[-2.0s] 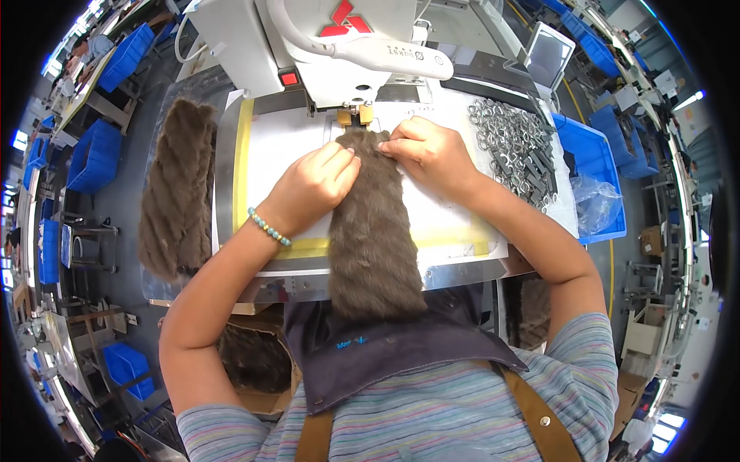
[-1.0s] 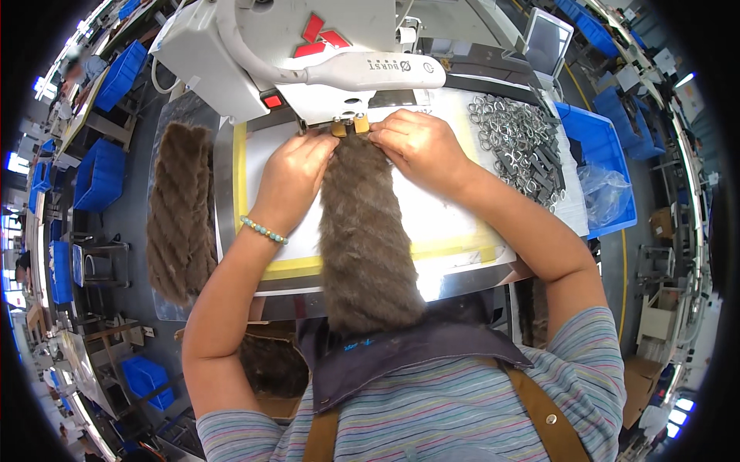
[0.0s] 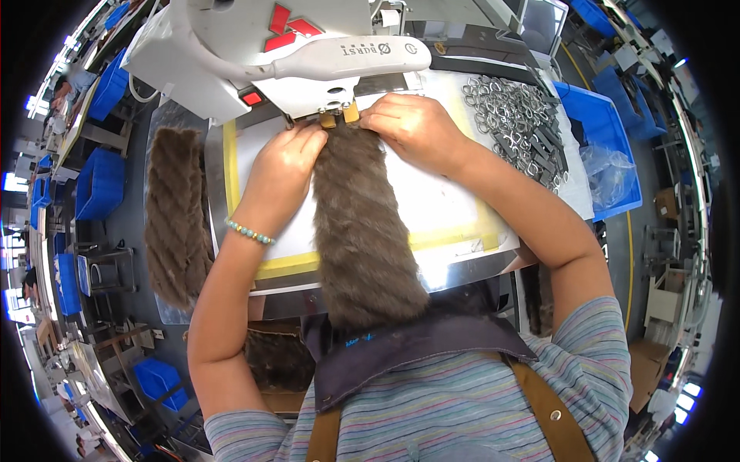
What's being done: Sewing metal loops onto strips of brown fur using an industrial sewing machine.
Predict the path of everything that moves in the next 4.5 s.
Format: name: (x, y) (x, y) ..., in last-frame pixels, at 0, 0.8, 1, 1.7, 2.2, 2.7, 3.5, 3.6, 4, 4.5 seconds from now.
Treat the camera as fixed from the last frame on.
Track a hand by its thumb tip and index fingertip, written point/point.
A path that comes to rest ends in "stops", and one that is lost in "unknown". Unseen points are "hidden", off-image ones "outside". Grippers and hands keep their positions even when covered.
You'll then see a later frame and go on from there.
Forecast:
metal loop with dark tab: hidden hidden hidden hidden hidden (504, 118) (452, 120) (392, 139) (372, 157) (361, 138)
left hand: (310, 155)/(323, 137) (309, 177)/(320, 151) (306, 172)/(320, 145) outside (372, 251)/(399, 229) (354, 169)/(367, 162) (360, 155)/(378, 141) (357, 151)/(376, 138) (356, 153)/(364, 147) (344, 148)/(355, 140)
right hand: (381, 128)/(371, 124) (395, 143)/(382, 136) (409, 121)/(406, 117) (507, 143)/(498, 127) (522, 122)/(518, 112) (506, 121)/(509, 114) (444, 122)/(444, 114) (400, 148)/(400, 140) (371, 160)/(365, 156) (389, 120)/(381, 124)

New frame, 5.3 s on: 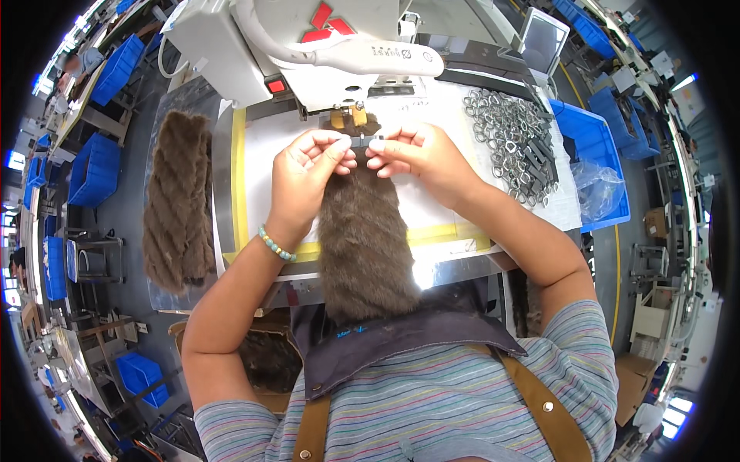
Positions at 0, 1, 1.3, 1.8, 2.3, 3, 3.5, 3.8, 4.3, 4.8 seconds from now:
metal loop with dark tab: (362, 146) (354, 123) stops
left hand: (337, 138)/(346, 140) (351, 163)/(353, 142) (349, 162)/(347, 141) (351, 164)/(349, 142) (350, 164)/(347, 142) (354, 168)/(356, 144) (353, 168)/(355, 143) (353, 169)/(355, 142) (351, 167)/(354, 143) (348, 163)/(353, 139)
right hand: (379, 140)/(370, 142) (368, 131)/(366, 127) (369, 140)/(364, 134) (367, 142)/(361, 135) (368, 144)/(359, 135) (360, 125)/(364, 119) (375, 142)/(356, 123) stops

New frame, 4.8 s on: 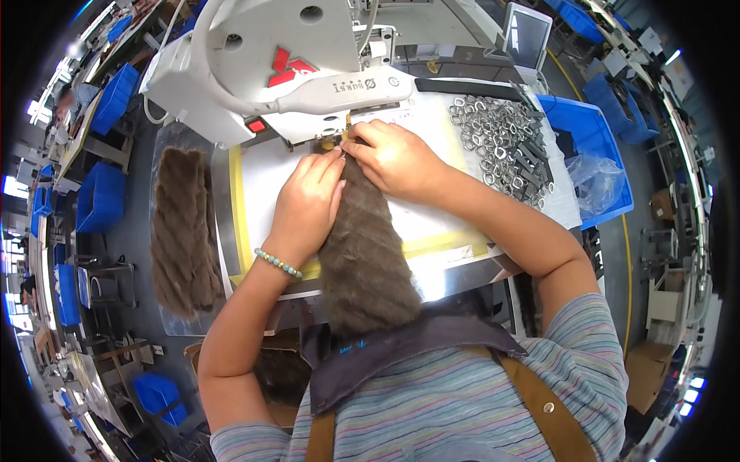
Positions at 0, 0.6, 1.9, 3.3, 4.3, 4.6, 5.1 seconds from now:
brown fur strip: (364, 245) (359, 238) (366, 251) (634, 297) (555, 277) (567, 276) (530, 294)
metal loop with dark tab: (342, 149) (336, 147) (353, 180) hidden hidden hidden hidden
left hand: (341, 185)/(343, 161) (339, 181)/(339, 160) (338, 176)/(341, 156) (294, 161)/(296, 136) (286, 163)/(290, 142) (290, 165)/(291, 140) (323, 182)/(324, 154)
right hand: (365, 164)/(348, 148) (364, 164)/(344, 147) (368, 175)/(369, 157) (673, 303)/(692, 267) (554, 273)/(572, 263) (531, 287)/(541, 260) (619, 220)/(618, 213)

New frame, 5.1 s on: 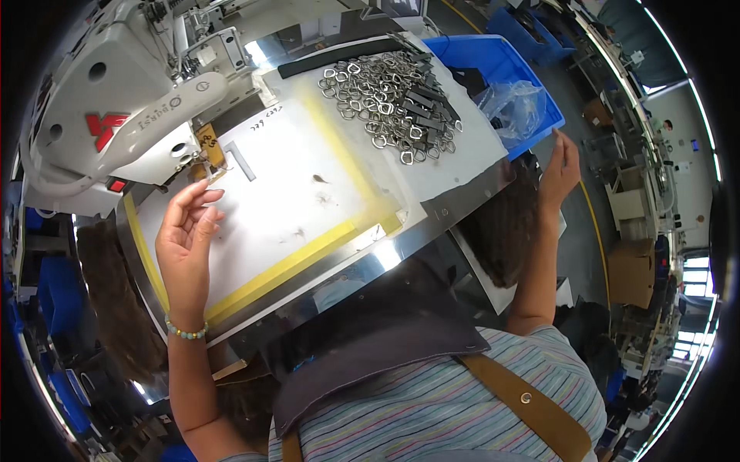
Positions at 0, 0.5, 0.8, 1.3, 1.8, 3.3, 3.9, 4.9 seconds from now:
black strap: (341, 55) (297, 68) (304, 65) (301, 65) (303, 64) (308, 63) outside (220, 159)
left hand: (210, 209)/(204, 180) (227, 211)/(220, 183) (234, 212)/(225, 186) (233, 211)/(225, 185) (234, 211)/(225, 187) (235, 211)/(226, 187) (236, 211)/(228, 191) (228, 207)/(206, 177)
right hand: (552, 138)/(549, 131) (312, 70)/(308, 60) (312, 70)/(308, 56) (311, 70)/(309, 56) (312, 70)/(309, 57) (320, 60)/(320, 62) outside (247, 150)/(232, 129)

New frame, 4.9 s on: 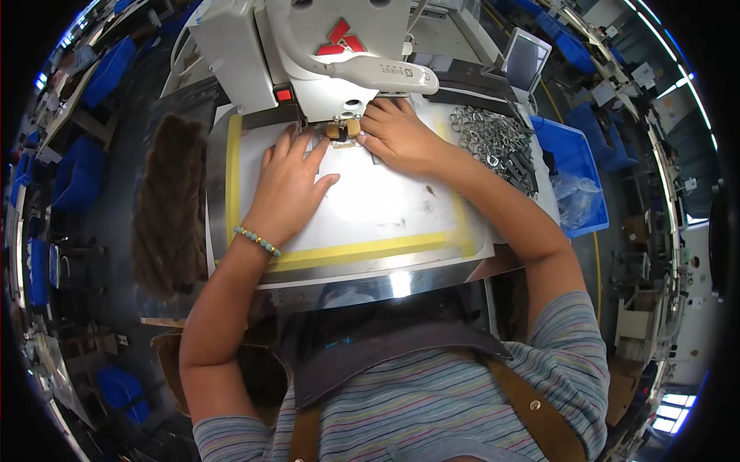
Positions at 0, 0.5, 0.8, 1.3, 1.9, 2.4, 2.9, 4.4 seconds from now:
brown fur strip: (169, 204) (169, 204) (169, 204) (169, 204) (180, 204) (211, 230) (341, 260) (337, 251)
left hand: (330, 176)/(323, 141) (339, 183)/(333, 144) (339, 180)/(329, 140) (339, 181)/(327, 141) (167, 186)/(158, 181) (176, 227)/(168, 230) (325, 265)/(323, 253) (306, 221)/(308, 213)
right hand: (367, 138)/(357, 114) (370, 141)/(355, 121) (369, 142)/(353, 121) (373, 156)/(359, 134) (387, 136)/(376, 120) (356, 213)/(313, 194) (370, 194)/(352, 173) (364, 166)/(358, 134)

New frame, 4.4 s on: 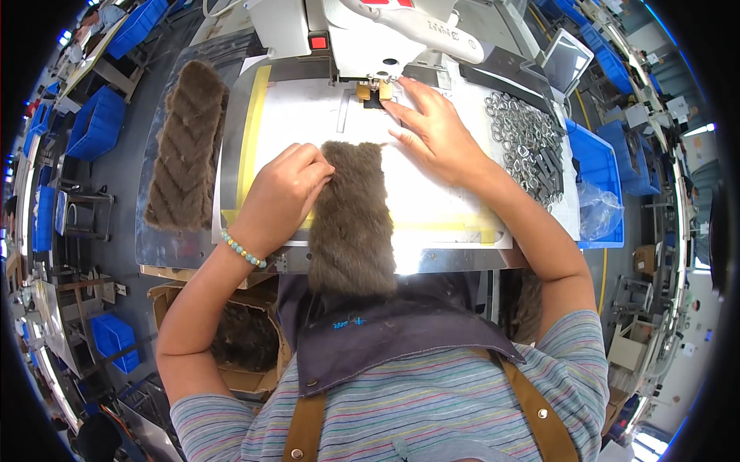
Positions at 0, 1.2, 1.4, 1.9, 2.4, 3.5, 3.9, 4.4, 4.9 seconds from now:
brown fur strip: (351, 217) (352, 218) (352, 218) (352, 218) (367, 207) (375, 200) (377, 201) (375, 201) (371, 197)
left hand: (324, 181)/(327, 172) (320, 178)/(326, 172) (319, 177)/(326, 171) (321, 184)/(329, 175) (332, 151)/(344, 144) (344, 125)/(348, 103) (339, 124)/(345, 109) (338, 123)/(345, 110) (334, 122)/(339, 111)
right hand: (391, 134)/(390, 102) (386, 141)/(390, 104) (384, 143)/(389, 106) (384, 180)/(378, 167) (401, 143)/(401, 138) (398, 125)/(394, 112) (403, 126)/(397, 113) (404, 125)/(396, 115) (398, 124)/(408, 118)

